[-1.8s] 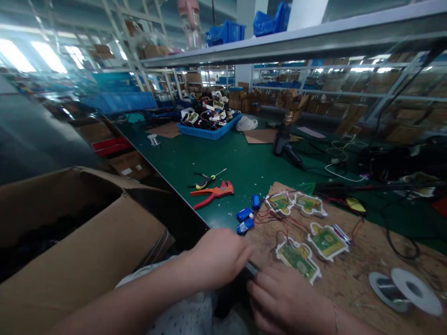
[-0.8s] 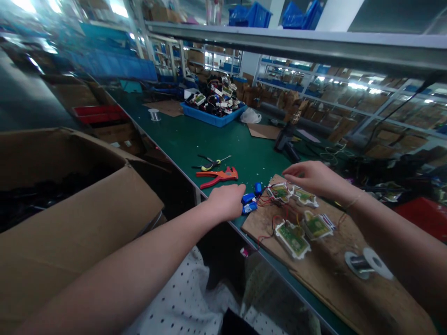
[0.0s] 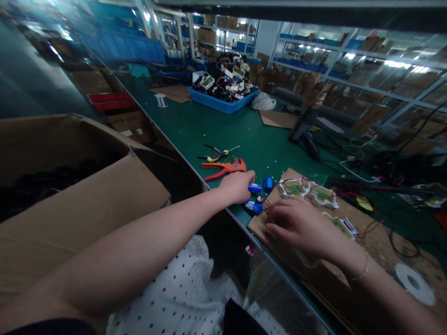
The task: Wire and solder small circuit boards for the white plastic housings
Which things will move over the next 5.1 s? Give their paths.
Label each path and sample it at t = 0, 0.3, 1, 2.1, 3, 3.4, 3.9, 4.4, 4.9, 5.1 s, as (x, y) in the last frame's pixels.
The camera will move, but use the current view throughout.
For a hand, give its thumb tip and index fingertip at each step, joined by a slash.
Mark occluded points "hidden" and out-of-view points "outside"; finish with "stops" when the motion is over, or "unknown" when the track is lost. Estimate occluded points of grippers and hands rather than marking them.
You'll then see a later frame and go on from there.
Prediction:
yellow and black screwdriver: (222, 154) (222, 154) (222, 154) (222, 154) (252, 161) (290, 217) (295, 212) (299, 208) (297, 212) (296, 214)
blue battery pack: (255, 189) (264, 178) (254, 181) hidden (256, 187) stops
small white and pink wired connector: (260, 198) (268, 190) (273, 192) (280, 187) (307, 199) (299, 207) stops
left hand: (254, 190)/(251, 183) (257, 183)/(260, 176) (253, 186)/(250, 180) (282, 194)/(283, 186) (254, 169)/(255, 160) (301, 217)/(303, 219) (299, 211)/(303, 201) (300, 213)/(304, 200) (301, 216)/(303, 205) (301, 216)/(302, 204)
right hand: (271, 222)/(270, 220) (273, 194)/(275, 185) (283, 195)/(280, 193) (286, 190)/(280, 187) (319, 205)/(312, 194) (306, 214)/(308, 202) (302, 210)/(302, 203) (314, 208)/(308, 204) (309, 213)/(305, 204) (309, 214)/(306, 204)

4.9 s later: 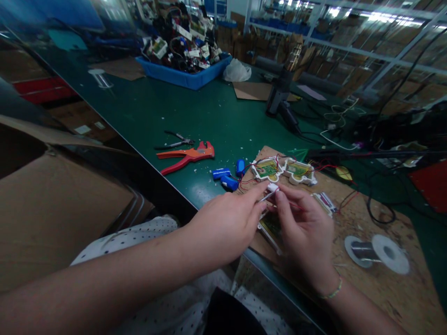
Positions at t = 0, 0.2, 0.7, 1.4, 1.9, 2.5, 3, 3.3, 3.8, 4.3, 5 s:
yellow and black screwdriver: (263, 199) (261, 201) (259, 201) (251, 194) (181, 210) (180, 210) (176, 213) (173, 209) (169, 208) (167, 211) (168, 213)
small white and pink wired connector: (273, 187) (272, 188) (271, 189) (272, 188) (270, 191) (271, 191) (267, 192) (267, 194) (262, 197) stops
left hand: (266, 204)/(273, 188) (266, 204)/(271, 188) (263, 202)/(272, 192) (253, 191)/(259, 193) (262, 197)/(270, 189) (260, 196)/(272, 190) (260, 199)/(266, 194) (257, 200)/(266, 194) (253, 201)/(257, 199) (248, 199)/(258, 196) (247, 200)/(257, 198)
right hand: (276, 199)/(274, 188) (277, 199)/(274, 187) (276, 203)/(274, 187) (277, 196)/(275, 186) (274, 204)/(273, 188) (274, 204)/(274, 188) (271, 203)/(269, 190) (272, 207)/(271, 191) (271, 212)/(266, 195) (269, 212)/(264, 196) (267, 210)/(263, 195)

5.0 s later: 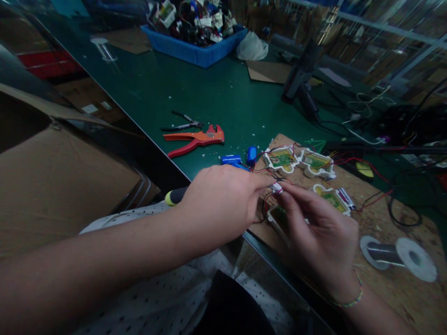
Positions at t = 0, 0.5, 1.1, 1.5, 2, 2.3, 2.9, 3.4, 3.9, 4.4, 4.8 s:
yellow and black screwdriver: (177, 196) (176, 198) (172, 197) (172, 196) (176, 198) (173, 203) (176, 204) (178, 202) (261, 173) (267, 189) (266, 190)
small white and pink wired connector: (277, 188) (276, 188) (274, 188) (273, 188) (277, 188) (275, 188) (277, 187) (279, 187) (285, 183) (286, 185) (289, 183)
left hand: (263, 189)/(272, 188) (268, 192)/(269, 194) (267, 192)/(269, 198) (264, 194)/(265, 198) (262, 188)/(275, 184) (267, 193)/(272, 194) (268, 194)/(269, 199) (265, 190)/(274, 194) (280, 184)/(274, 189) (275, 189)/(276, 194) (274, 190)/(277, 195)
right hand: (283, 202)/(281, 185) (284, 204)/(279, 186) (283, 204)/(280, 186) (286, 206)/(280, 186) (285, 203)/(280, 185) (281, 196)/(276, 185) (282, 192)/(278, 184) (284, 191)/(281, 184) (293, 188)/(286, 184) (293, 189)/(287, 185) (296, 187)/(291, 184)

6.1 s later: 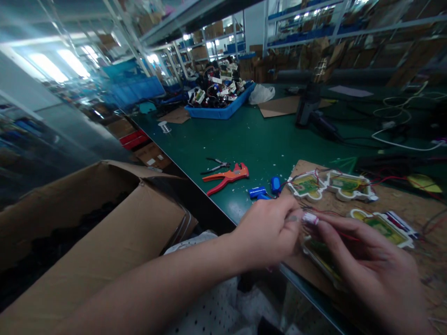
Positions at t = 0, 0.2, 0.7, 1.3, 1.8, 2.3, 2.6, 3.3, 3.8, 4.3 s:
yellow and black screwdriver: (290, 219) (289, 224) (285, 221) (291, 233) (281, 242) (272, 216) (269, 224) (266, 239) (256, 225) (231, 182)
small white and pink wired connector: (310, 219) (312, 221) (311, 218) (310, 216) (300, 224) (305, 220) (300, 222) (297, 225) (279, 261) hidden
left hand: (300, 218)/(300, 225) (310, 219)/(302, 228) (307, 217)/(302, 228) (307, 223)/(301, 228) (295, 231)/(290, 238) (292, 218)/(290, 228) (292, 223)/(290, 230) (285, 225)/(293, 214) (279, 214)/(268, 220) (250, 180)/(243, 190)
right hand: (318, 231)/(313, 220) (318, 232)/(313, 220) (319, 225)/(312, 217) (320, 221)/(314, 217) (316, 235)/(305, 224) (316, 225)/(308, 218) (312, 230)/(309, 219) (308, 232)/(307, 221) (300, 265)/(284, 255) (305, 268)/(292, 256)

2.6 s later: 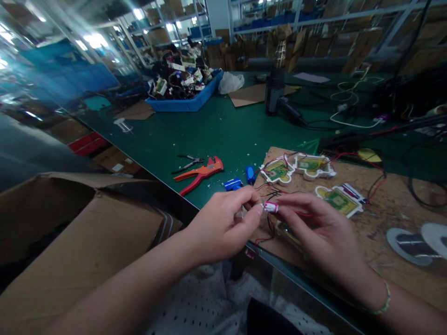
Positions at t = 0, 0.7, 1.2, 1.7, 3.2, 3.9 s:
yellow and black screwdriver: (239, 215) (238, 230) (227, 218) (198, 178) (196, 228) hidden
small white and pink wired connector: (270, 207) (269, 211) (254, 248) hidden (277, 270) (277, 270)
left hand: (261, 210)/(260, 217) (254, 213)/(263, 200) (248, 203)/(240, 211) (217, 172)/(213, 184) (233, 170)/(237, 189) (235, 201)/(248, 185)
right hand: (280, 213)/(277, 204) (278, 215)/(275, 205) (272, 248)/(256, 243) (276, 250)/(262, 243) (255, 204)/(259, 170) (260, 205)/(258, 201)

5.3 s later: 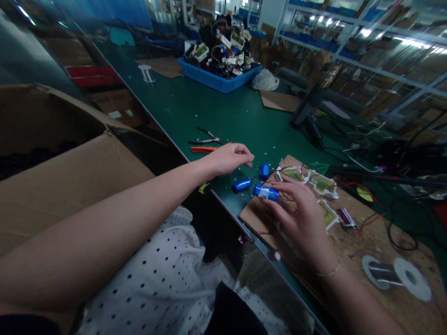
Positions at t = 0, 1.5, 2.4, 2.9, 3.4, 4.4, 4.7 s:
yellow and black screwdriver: (205, 186) (234, 157) hidden hidden hidden (223, 210) (219, 198)
blue battery pack: (266, 193) (246, 174) (250, 179) stops
blue battery pack: (264, 171) (264, 171) (267, 169) (266, 172) (282, 168) (279, 191) (272, 198)
left hand: (256, 159)/(253, 164) (249, 160)/(247, 164) (270, 179)/(273, 164) (264, 179)/(272, 165) (279, 176)/(283, 164) (290, 179)/(276, 188) (244, 150)/(240, 165)
right hand: (267, 202)/(272, 188) (263, 215)/(260, 202) (268, 222)/(262, 214) (267, 221)/(263, 213) (275, 215)/(272, 206) (276, 201)/(282, 174) (273, 209)/(269, 192)

